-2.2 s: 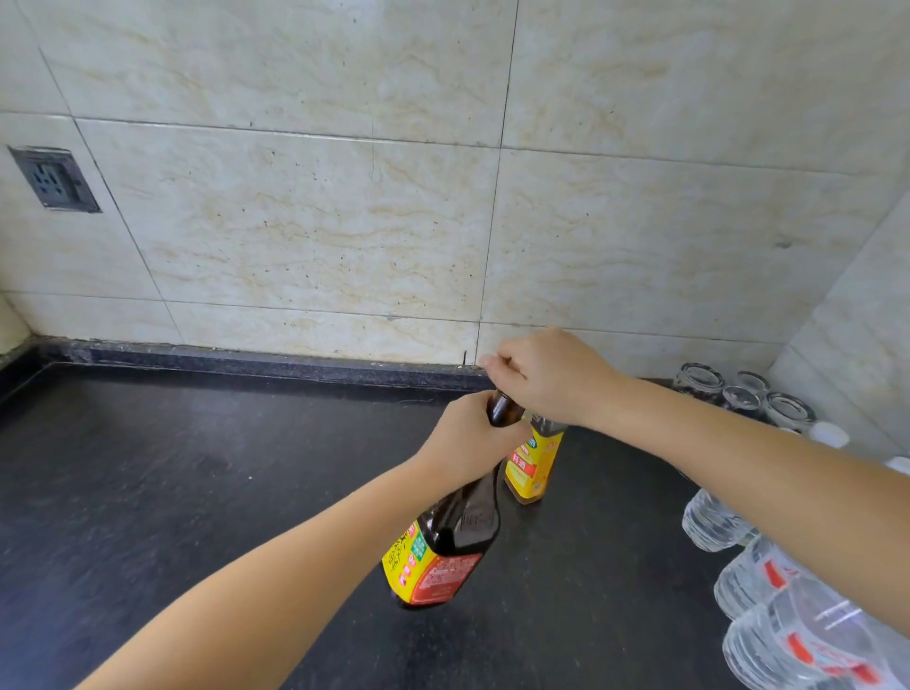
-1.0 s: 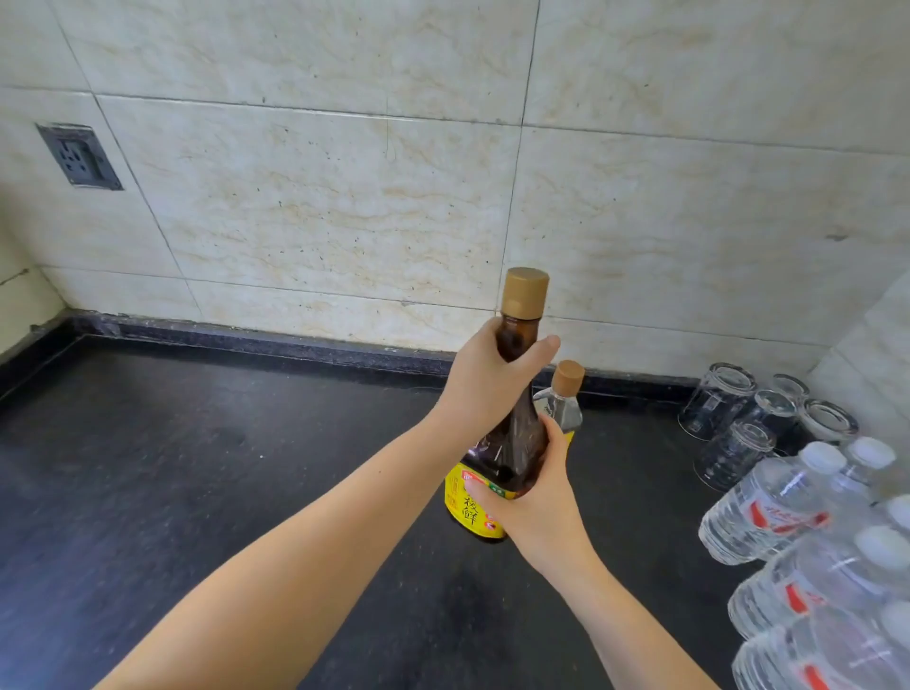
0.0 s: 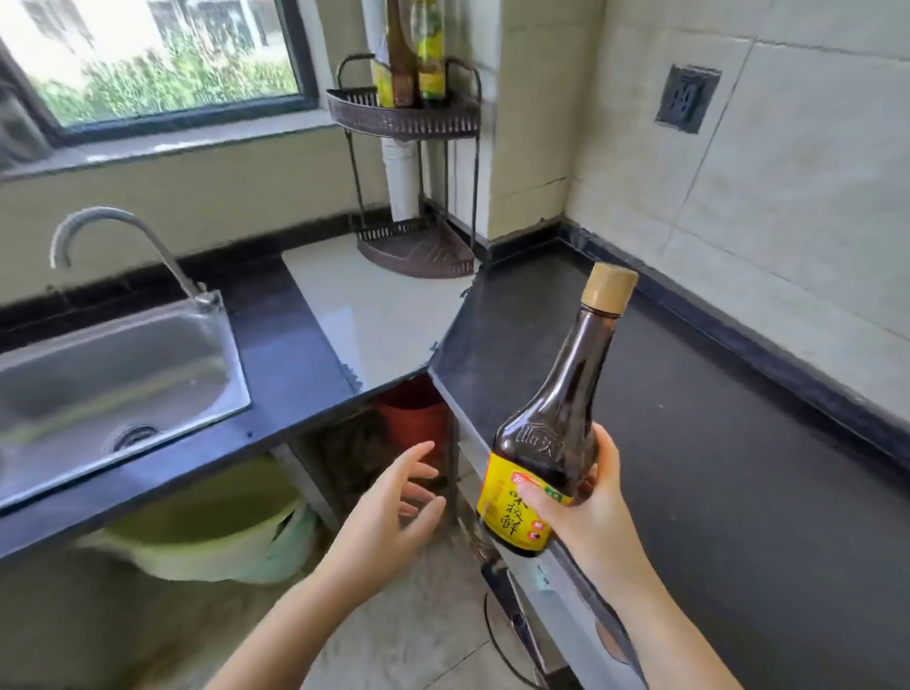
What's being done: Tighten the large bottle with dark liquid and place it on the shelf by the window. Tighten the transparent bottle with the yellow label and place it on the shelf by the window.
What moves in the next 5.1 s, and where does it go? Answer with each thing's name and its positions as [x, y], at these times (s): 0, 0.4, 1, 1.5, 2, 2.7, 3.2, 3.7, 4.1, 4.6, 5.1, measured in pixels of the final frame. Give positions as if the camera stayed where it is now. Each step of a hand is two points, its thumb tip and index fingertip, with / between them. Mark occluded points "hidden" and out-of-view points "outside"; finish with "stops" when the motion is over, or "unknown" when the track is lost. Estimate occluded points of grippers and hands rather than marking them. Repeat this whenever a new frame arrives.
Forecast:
large dark soy sauce bottle with tan cap: [552, 427] [406, 339] [412, 205] [413, 67] [393, 25] [393, 31] [394, 28] hidden hidden hidden hidden
left hand: [443, 500]/[442, 445] [356, 416]/[350, 376] [362, 280]/[370, 277] [372, 131]/[380, 131] [370, 113]/[362, 106] [368, 113]/[363, 114] [445, 200]/[450, 178] [528, 425]/[542, 416] [672, 605]/[703, 606] outside outside
right hand: [518, 496]/[568, 417] [387, 401]/[433, 338] [400, 247]/[430, 209] [405, 108]/[433, 82] [385, 68]/[420, 30] [383, 68]/[437, 26] [490, 196]/[506, 183] [571, 438]/[585, 437] [719, 669]/[730, 658] outside outside

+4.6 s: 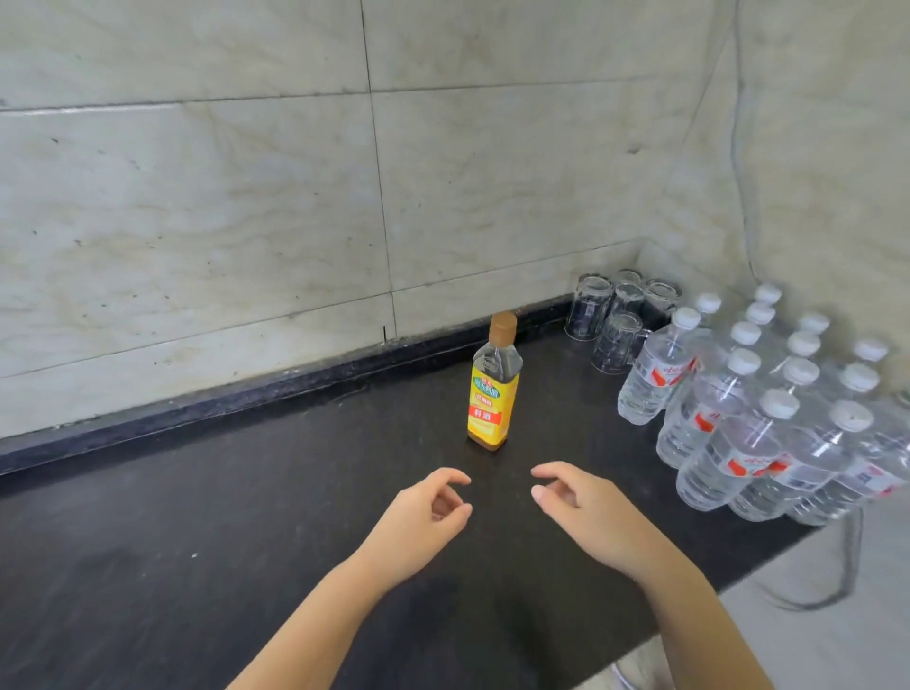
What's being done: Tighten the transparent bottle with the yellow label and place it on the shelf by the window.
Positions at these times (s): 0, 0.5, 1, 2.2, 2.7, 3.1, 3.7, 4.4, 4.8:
transparent cooking wine bottle with yellow label: [493, 387] [496, 389] [503, 361] [494, 399] [495, 399] [497, 397] [494, 387] [477, 394] [358, 555]
left hand: [469, 503]/[475, 479] [522, 368]/[500, 336] [548, 324]/[507, 297] [549, 339]/[512, 331] [549, 343]/[522, 323] [553, 338]/[507, 339] [538, 335]/[509, 332] [521, 372]/[477, 354] outside
right hand: [534, 484]/[525, 467] [500, 329]/[487, 293] [510, 287]/[498, 267] [507, 265]/[536, 283] [520, 269]/[529, 278] [503, 263]/[542, 283] [540, 256]/[526, 274] [503, 433]/[494, 389] [406, 642]/[385, 569]

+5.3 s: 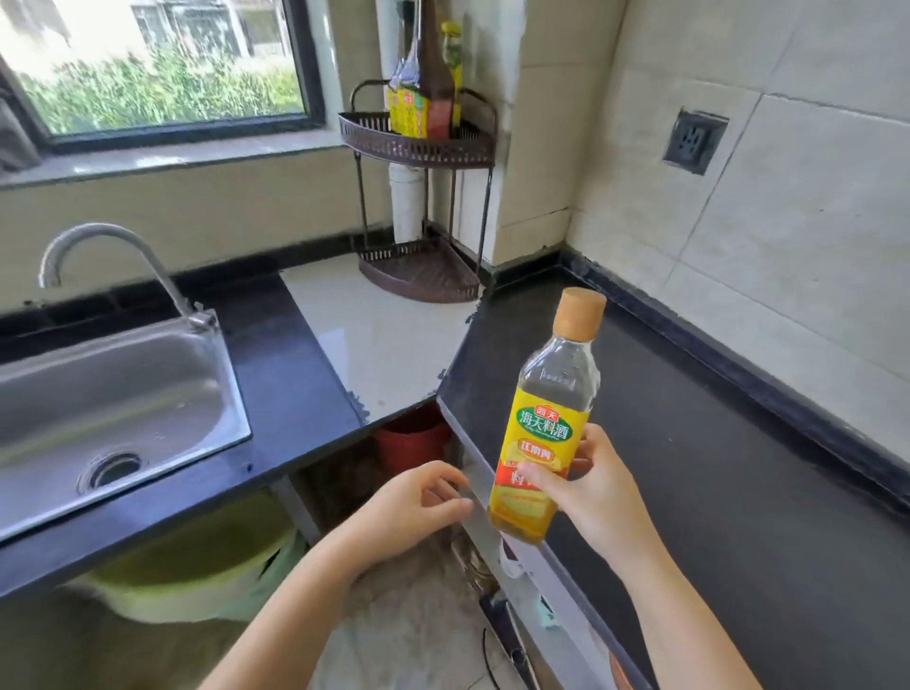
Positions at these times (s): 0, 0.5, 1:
transparent cooking wine bottle with yellow label: [546, 423] [473, 286] [490, 98]
left hand: [474, 502]/[476, 486] [415, 352]/[416, 333] [424, 192]/[430, 169]
right hand: [519, 463]/[547, 431] [455, 313]/[474, 294] [457, 131]/[484, 123]

